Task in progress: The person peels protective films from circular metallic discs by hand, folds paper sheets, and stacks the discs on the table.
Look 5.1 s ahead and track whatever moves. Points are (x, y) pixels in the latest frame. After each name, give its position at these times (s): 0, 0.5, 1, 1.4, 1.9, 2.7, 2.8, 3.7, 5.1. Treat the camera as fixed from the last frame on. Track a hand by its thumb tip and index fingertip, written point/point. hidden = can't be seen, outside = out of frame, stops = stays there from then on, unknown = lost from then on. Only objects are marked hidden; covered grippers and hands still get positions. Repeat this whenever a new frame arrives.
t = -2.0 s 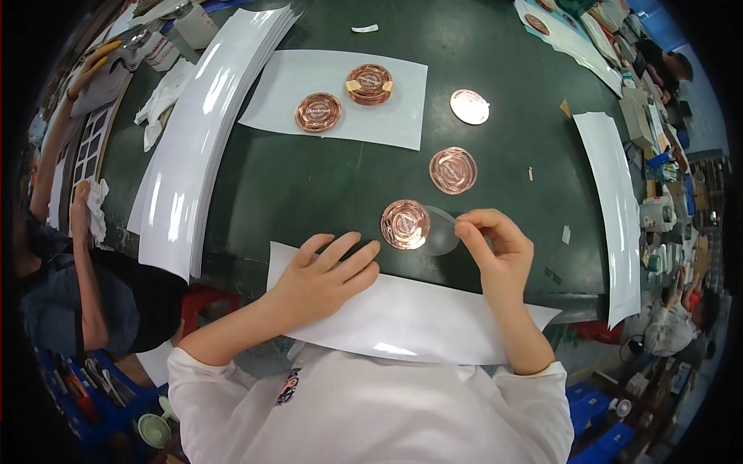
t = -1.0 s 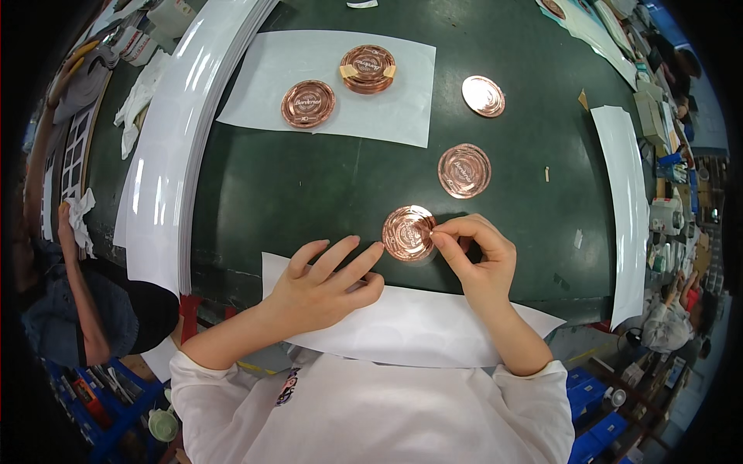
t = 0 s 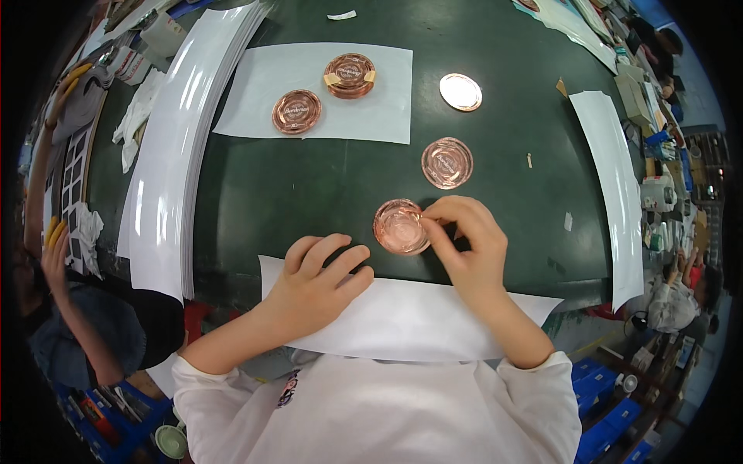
white glossy backing sheet: (404, 319) (403, 313) (412, 305) (417, 315) (406, 321) (384, 314) stops
embossed copper disc: (402, 227) (442, 168) stops
clear round film: hidden hidden hidden hidden hidden (474, 273) (455, 232) (400, 227) (400, 227)
left hand: (353, 276)/(358, 277) (358, 272)/(354, 267) (401, 277)/(401, 262) (423, 287)/(421, 275) (413, 295)/(416, 283) (362, 274)/(371, 266) (359, 272)/(369, 266) stops
right hand: (425, 223)/(432, 216) (458, 174)/(464, 160) (453, 283)/(450, 264) (445, 290)/(436, 277) (439, 293)/(423, 287) (496, 273)/(500, 266) (484, 231)/(487, 225) (423, 227)/(426, 220) (423, 229)/(425, 222)

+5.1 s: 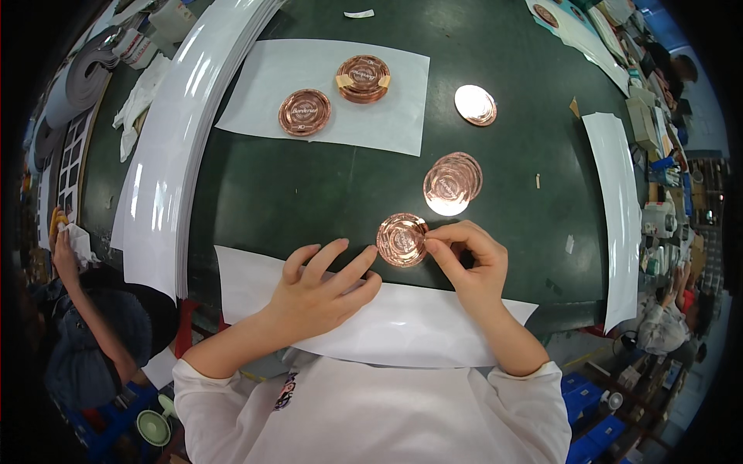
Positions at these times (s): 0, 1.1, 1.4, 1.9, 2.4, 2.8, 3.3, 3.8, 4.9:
white glossy backing sheet: (374, 324) (374, 324) (376, 325) (380, 317) (386, 325) (390, 332) (384, 322) (371, 319) (366, 320)
embossed copper disc: (403, 240) (408, 235) (448, 188) (456, 178) stops
clear round film: hidden hidden hidden hidden hidden hidden hidden (448, 249) (403, 239)
left hand: (360, 283)/(366, 282) (360, 286)/(362, 284) (361, 287)/(357, 280) (351, 279)/(348, 272) (409, 285)/(413, 275) (406, 292)/(412, 282) (393, 286)/(392, 274) (368, 281)/(377, 273) (365, 285)/(378, 275)
right hand: (425, 243)/(428, 237) (439, 231)/(446, 223) (473, 176)/(473, 163) (455, 286)/(452, 259) (438, 296)/(432, 279) (435, 293)/(425, 288) (453, 320)/(444, 322) (473, 246)/(480, 240) (424, 240)/(429, 234)

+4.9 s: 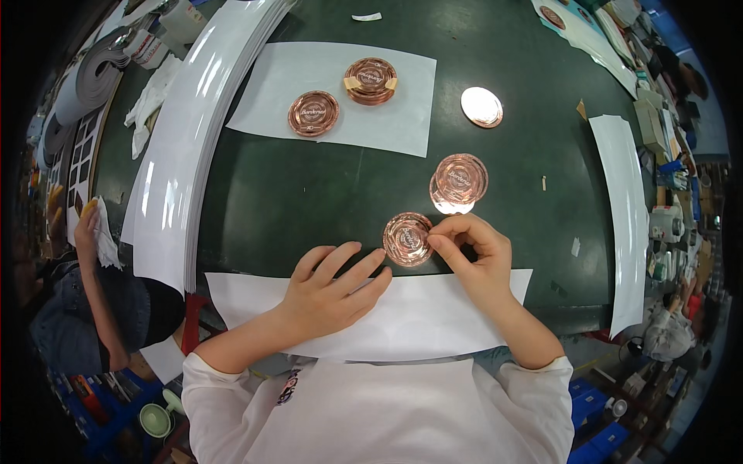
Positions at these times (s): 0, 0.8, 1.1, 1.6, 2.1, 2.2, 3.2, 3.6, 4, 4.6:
white glossy backing sheet: (371, 318) (371, 318) (371, 318) (371, 318) (385, 322) (386, 323) (385, 335) (373, 346) (367, 350) (362, 322)
embossed copper disc: (409, 239) (409, 239) (406, 239) (409, 239) (442, 199) (445, 198) (455, 198) stops
left hand: (371, 284)/(383, 274) (371, 284)/(383, 275) (372, 282)/(382, 276) (371, 281)/(378, 277) (377, 294)/(371, 286) (377, 296)/(373, 286) (429, 308)/(428, 302) (419, 316)/(424, 307) (416, 316)/(420, 308) (388, 291)/(384, 275)
right hand: (429, 240)/(434, 234) (427, 239)/(434, 233) (426, 237)/(432, 231) (432, 238)/(434, 233) (460, 190)/(471, 157) (462, 187)/(472, 153) (455, 298)/(445, 285) (448, 312)/(427, 305) (443, 316)/(429, 311) (513, 303)/(520, 302)

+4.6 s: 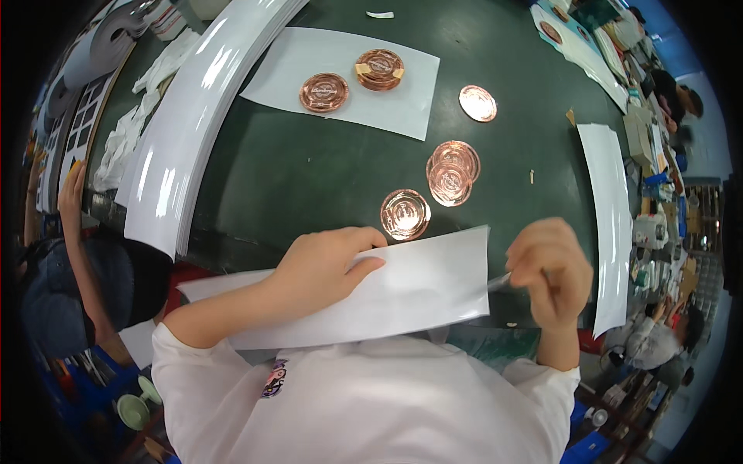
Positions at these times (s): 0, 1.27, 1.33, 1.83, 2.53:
clear round film: (492, 285) (403, 221) (403, 220) hidden hidden
left hand: (380, 269)/(376, 254) (366, 272)/(372, 255) stops
right hand: (506, 274)/(514, 270) (425, 221)/(429, 216) (425, 222)/(429, 216) unknown

